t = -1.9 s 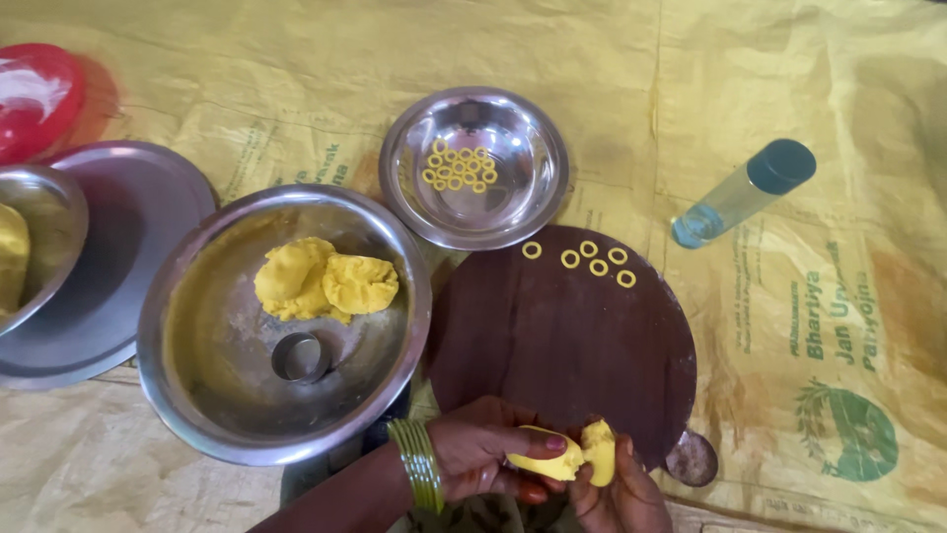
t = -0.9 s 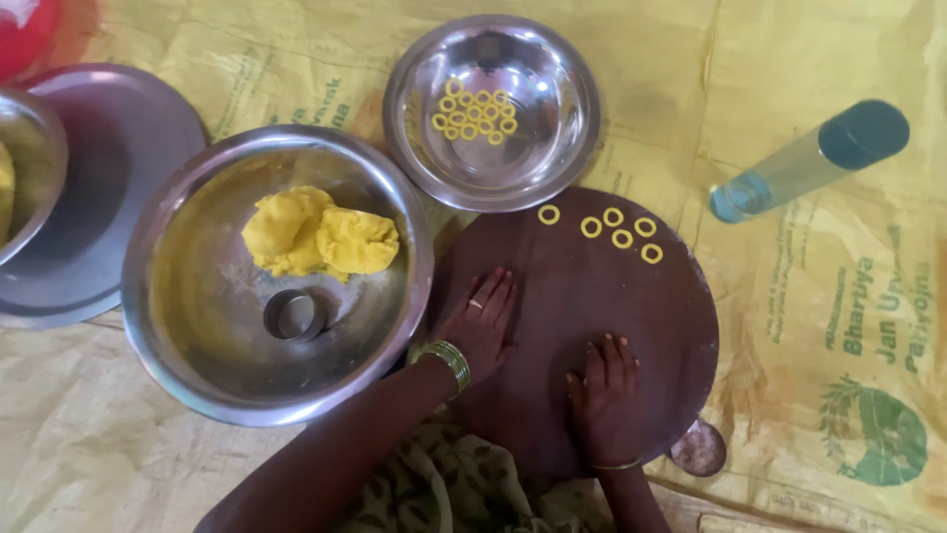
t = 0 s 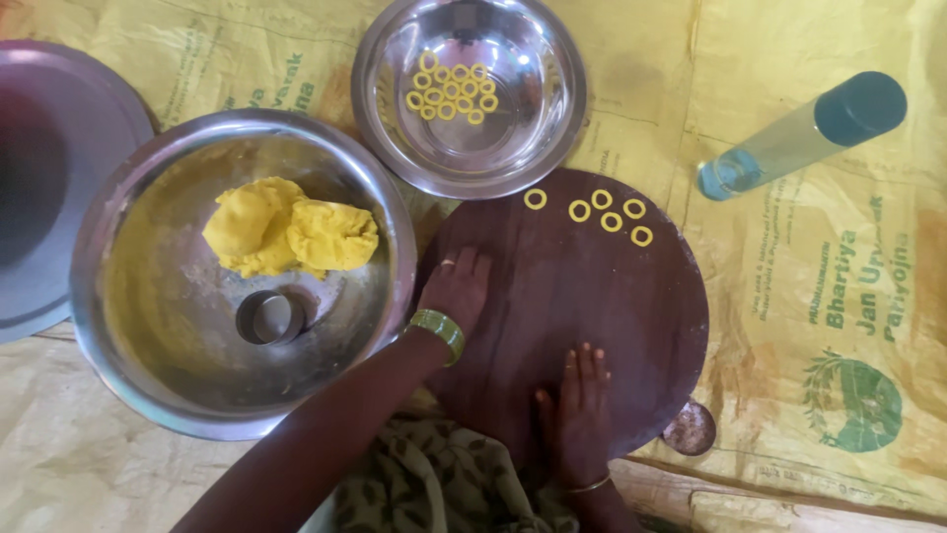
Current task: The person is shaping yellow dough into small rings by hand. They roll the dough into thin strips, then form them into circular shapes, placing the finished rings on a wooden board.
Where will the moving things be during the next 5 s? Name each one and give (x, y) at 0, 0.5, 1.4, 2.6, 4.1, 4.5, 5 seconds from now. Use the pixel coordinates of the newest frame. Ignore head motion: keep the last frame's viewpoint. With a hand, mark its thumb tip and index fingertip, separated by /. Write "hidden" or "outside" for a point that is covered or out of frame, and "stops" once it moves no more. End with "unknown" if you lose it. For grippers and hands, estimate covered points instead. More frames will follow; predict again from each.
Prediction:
long yellow dough strip: hidden hidden (571, 311) (566, 356) (551, 293) (564, 381) (543, 294)
left hand: (476, 285)/(480, 262) (474, 303)/(484, 259) (517, 356)/(477, 292) (464, 359)/(489, 319) (498, 474)/(499, 450) (431, 311)/(420, 298) (461, 395)/(461, 362)
right hand: (536, 392)/(569, 353) (561, 263)/(606, 214) (550, 259)/(599, 208) (545, 366)/(587, 317) (541, 241)/(592, 196) (508, 449)/(527, 382) (531, 242)/(566, 193)

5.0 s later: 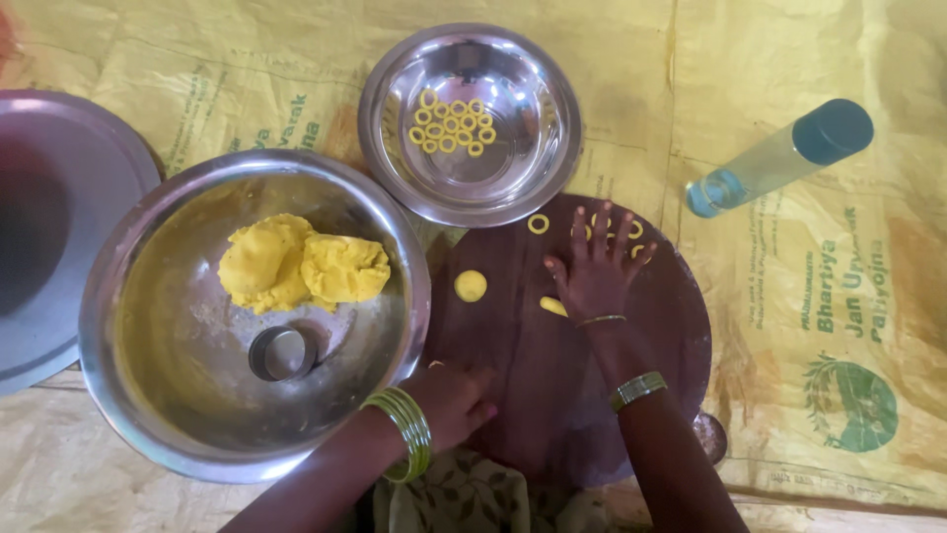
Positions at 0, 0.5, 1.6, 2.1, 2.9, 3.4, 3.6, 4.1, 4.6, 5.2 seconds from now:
long yellow dough strip: (559, 308) (577, 378) (582, 320) (571, 349) (560, 328) (567, 366) (566, 333) (563, 351) (578, 289) (567, 349)
left hand: (493, 410)/(488, 377) (478, 397)/(479, 363) (502, 438)/(500, 413) (515, 440)/(505, 418) (516, 440)/(505, 415) (513, 373)/(513, 371) (528, 384)/(529, 381) (526, 392)/(522, 382) (518, 401)/(511, 395) (528, 405)/(527, 394)
right hand: (545, 258)/(578, 211) (535, 430)/(565, 359) (506, 312)/(530, 253) (518, 368)/(532, 312) (544, 358)/(576, 299) (542, 434)/(589, 368) (549, 376)/(592, 318) (547, 425)/(590, 354) (588, 285)/(630, 242) (541, 410)/(569, 342)

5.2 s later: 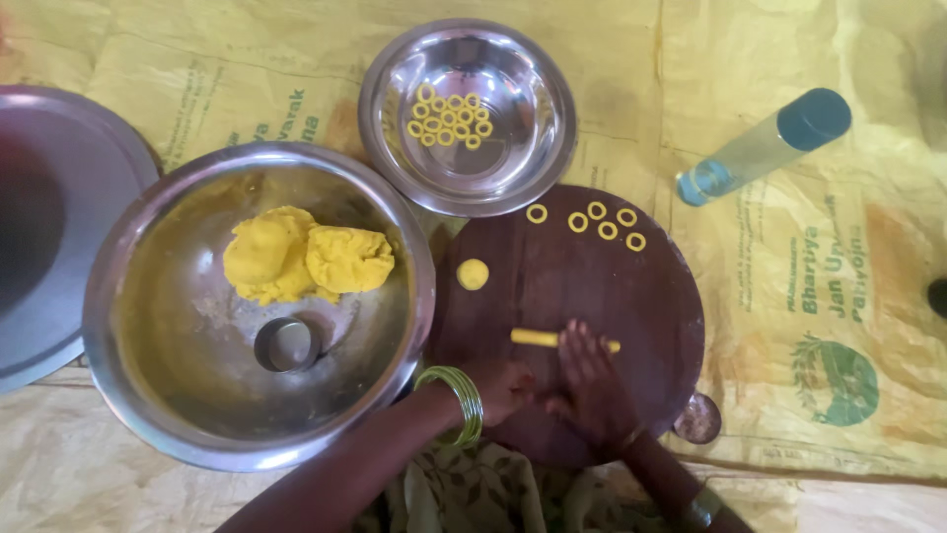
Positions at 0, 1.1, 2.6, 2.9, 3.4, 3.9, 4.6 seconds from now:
long yellow dough strip: (564, 341) (548, 301) (567, 342) (568, 372) (558, 357) (542, 310) (548, 348)
left hand: (527, 396)/(525, 386) (466, 411)/(462, 410) (459, 384)/(464, 370) (483, 387)/(492, 374) (472, 393)/(470, 382) (473, 402)/(472, 391) (481, 407)/(476, 390)
right hand: (540, 401)/(565, 333) (538, 297)/(566, 242) (510, 390)/(505, 324) (513, 442)/(506, 372) (521, 409)/(531, 337) (531, 301)/(549, 245) (539, 379)/(545, 309)

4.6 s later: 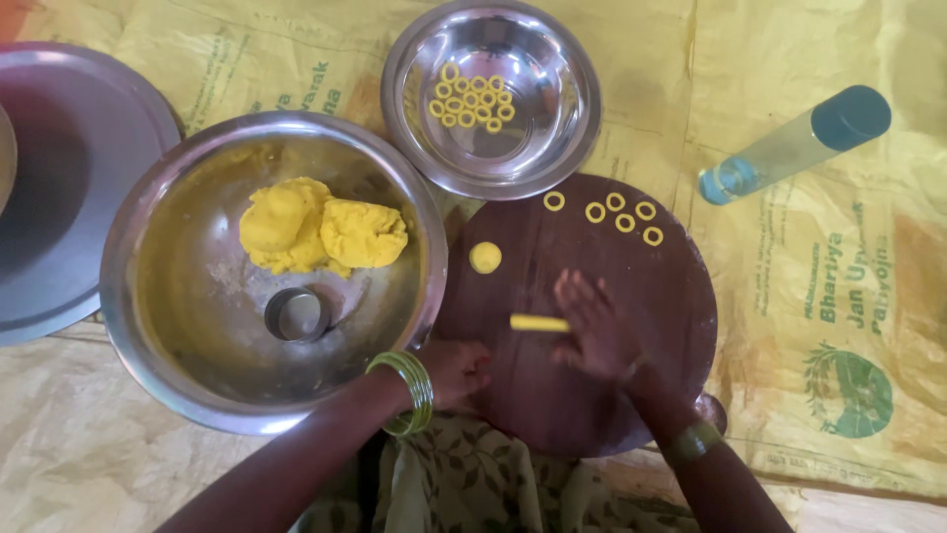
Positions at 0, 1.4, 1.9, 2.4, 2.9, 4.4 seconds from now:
long yellow dough strip: (561, 324) (560, 348) (572, 369) (571, 374) (601, 405) (599, 344)
short yellow dough strip: hidden hidden hidden hidden (541, 366) (477, 283)
left hand: (490, 378)/(486, 362) (515, 388)/(502, 381) (549, 387)/(559, 344) (574, 386)/(556, 373) (536, 371)/(527, 370) (498, 405)/(499, 388)
right hand: (550, 355)/(561, 285) (551, 409)/(576, 347) (574, 377)/(576, 358) (572, 386)/(572, 366) (594, 378)/(578, 376) (546, 391)/(569, 335)

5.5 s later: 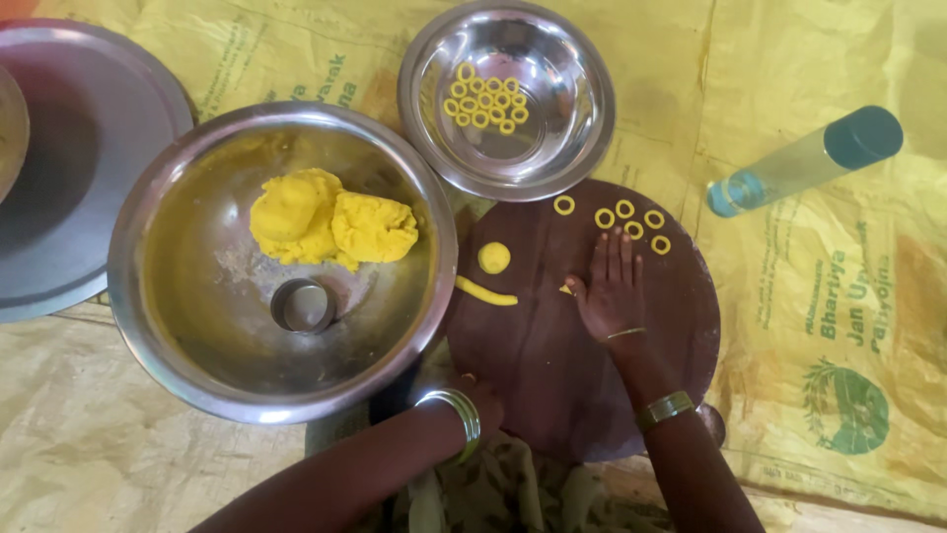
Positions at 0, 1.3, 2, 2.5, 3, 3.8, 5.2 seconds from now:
long yellow dough strip: (571, 290) (576, 344) (563, 351) (585, 281) (574, 323) (579, 359) (589, 329)
left hand: (479, 429)/(483, 419) (480, 425)/(487, 405) (492, 423)/(482, 405) (472, 413)/(470, 405) (481, 404)/(483, 395) (524, 353)/(534, 328) (502, 335)/(504, 328)
right hand: (568, 275)/(607, 234) (537, 402)/(561, 333) (530, 433)/(551, 358) (587, 280)/(632, 230) (548, 354)/(603, 311) (578, 390)/(613, 351) (579, 368)/(619, 313)

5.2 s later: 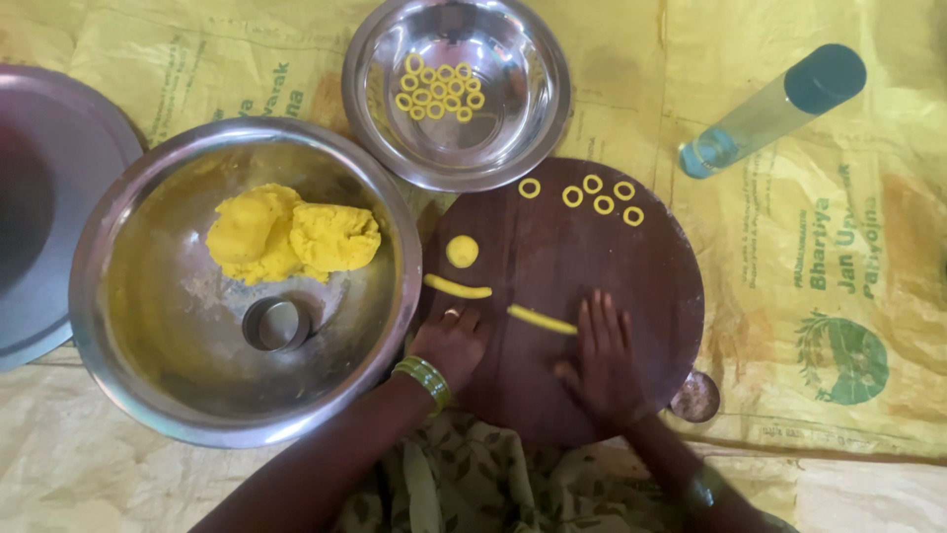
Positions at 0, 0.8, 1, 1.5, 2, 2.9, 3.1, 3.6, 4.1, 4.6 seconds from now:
long yellow dough strip: (559, 326) (566, 339) (559, 364) (559, 344) (574, 362) (585, 300) (578, 345) (591, 296) (568, 295) (574, 331)
left hand: (473, 343)/(475, 336) (474, 346)/(480, 332) (483, 344)/(501, 317) (491, 336)/(506, 310) (501, 353)/(506, 329) (476, 363)/(481, 350) (473, 361)/(477, 349) (465, 385)/(473, 365) (464, 387)/(479, 364) (468, 384)/(472, 371)
right hand: (554, 365)/(588, 306) (561, 387)/(601, 326) (555, 430)/(591, 365) (549, 403)/(578, 337) (606, 377)/(608, 357) (530, 322)/(565, 260) (522, 417)/(552, 346) (518, 324)/(550, 261) (503, 328)/(527, 268) (510, 411)/(528, 339)

